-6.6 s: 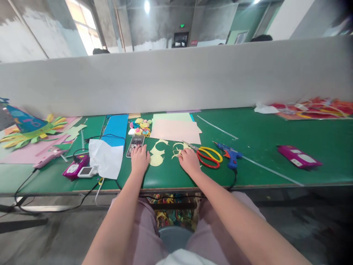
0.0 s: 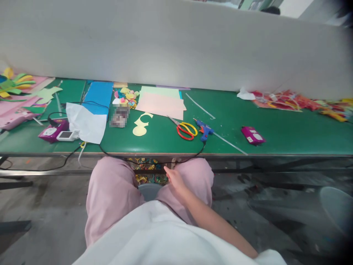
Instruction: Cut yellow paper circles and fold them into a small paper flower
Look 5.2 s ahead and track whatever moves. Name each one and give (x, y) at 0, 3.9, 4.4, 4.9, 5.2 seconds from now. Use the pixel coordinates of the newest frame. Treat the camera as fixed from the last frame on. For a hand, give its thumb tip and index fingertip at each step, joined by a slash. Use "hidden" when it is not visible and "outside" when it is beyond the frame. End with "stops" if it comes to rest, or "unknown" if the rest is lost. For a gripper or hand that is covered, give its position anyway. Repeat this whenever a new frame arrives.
yellow paper circle: (140, 131) (162, 131) (163, 126) stops

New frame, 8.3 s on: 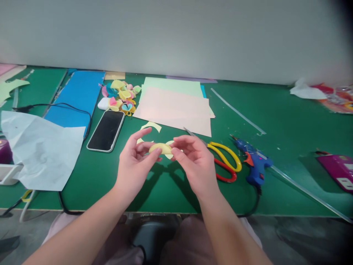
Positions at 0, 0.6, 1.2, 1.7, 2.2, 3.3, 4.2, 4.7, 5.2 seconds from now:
yellow paper circle: (161, 149) (166, 144) (169, 148) (165, 149) (162, 150) (160, 151) stops
left hand: (162, 147)/(150, 130) (163, 150)/(160, 145) (167, 161)/(167, 153) (164, 153)/(161, 153) (164, 150)/(150, 140) (164, 150)/(152, 139) (165, 154)/(157, 137) (166, 155)/(157, 132) (165, 155)/(154, 131)
right hand: (172, 148)/(175, 142) (172, 149)/(168, 151) (176, 152)/(173, 151) (169, 152)/(172, 153) (167, 151)/(170, 145) (169, 149)/(167, 152) (171, 149)/(168, 150) (170, 153)/(170, 157) (170, 151)/(170, 153)

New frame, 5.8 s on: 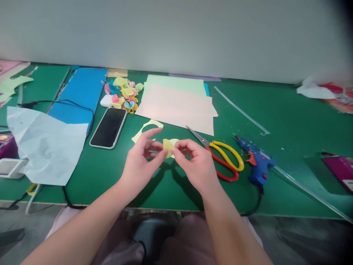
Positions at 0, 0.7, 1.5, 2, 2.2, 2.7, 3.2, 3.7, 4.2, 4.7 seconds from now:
left hand: (166, 150)/(160, 130) (168, 148)/(165, 148) (160, 146)/(156, 150) (162, 148)/(158, 150) (162, 148)/(159, 150) (155, 144)/(151, 147) (163, 150)/(159, 151) (158, 146)/(156, 148) (161, 149)/(158, 151) (164, 152)/(162, 152)
right hand: (172, 149)/(173, 152) (174, 146)/(175, 149) (172, 146)/(172, 149) (169, 147)/(170, 150) (170, 148)/(170, 151) (175, 145)/(175, 147) (170, 149)/(170, 150) (172, 147)/(171, 150) (170, 149)/(169, 151) (164, 150)/(166, 150)

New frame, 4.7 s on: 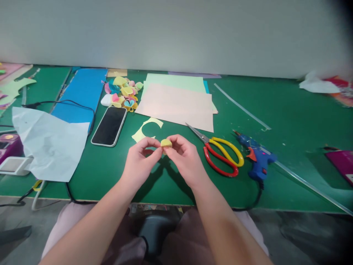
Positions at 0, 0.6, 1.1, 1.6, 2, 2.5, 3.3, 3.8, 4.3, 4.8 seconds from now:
yellow paper circle: (166, 144) (166, 145) (162, 145) (165, 147) (162, 145) (160, 144) (164, 143) (155, 141) (163, 138) (165, 142)
left hand: (163, 148)/(161, 148) (163, 147)/(160, 148) (162, 146)/(157, 148) (163, 148)/(158, 150) (162, 147)/(158, 149) (163, 146)/(159, 146) (164, 145)/(163, 142) (156, 140)/(152, 143) (161, 143)/(163, 137) (159, 144)/(165, 139)
right hand: (163, 146)/(165, 146) (168, 144)/(169, 144) (167, 145)/(175, 139) (173, 143)/(185, 135) (168, 145)/(176, 135) (166, 145)/(175, 137) (168, 143)/(174, 141) (166, 147)/(156, 145) (166, 143)/(164, 146) (166, 146)/(168, 146)

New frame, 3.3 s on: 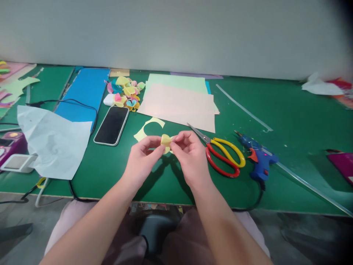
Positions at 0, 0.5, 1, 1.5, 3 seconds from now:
yellow paper circle: (166, 143) (157, 140) (166, 138) (168, 142) (171, 149)
left hand: (167, 145)/(165, 142) (158, 139)/(154, 143) (164, 143)/(166, 136) (162, 144)/(167, 138) (167, 154)/(172, 146)
right hand: (170, 142)/(177, 141) (168, 147)/(158, 145) (168, 143)/(166, 145) (169, 145)/(170, 146) (174, 147)/(174, 150)

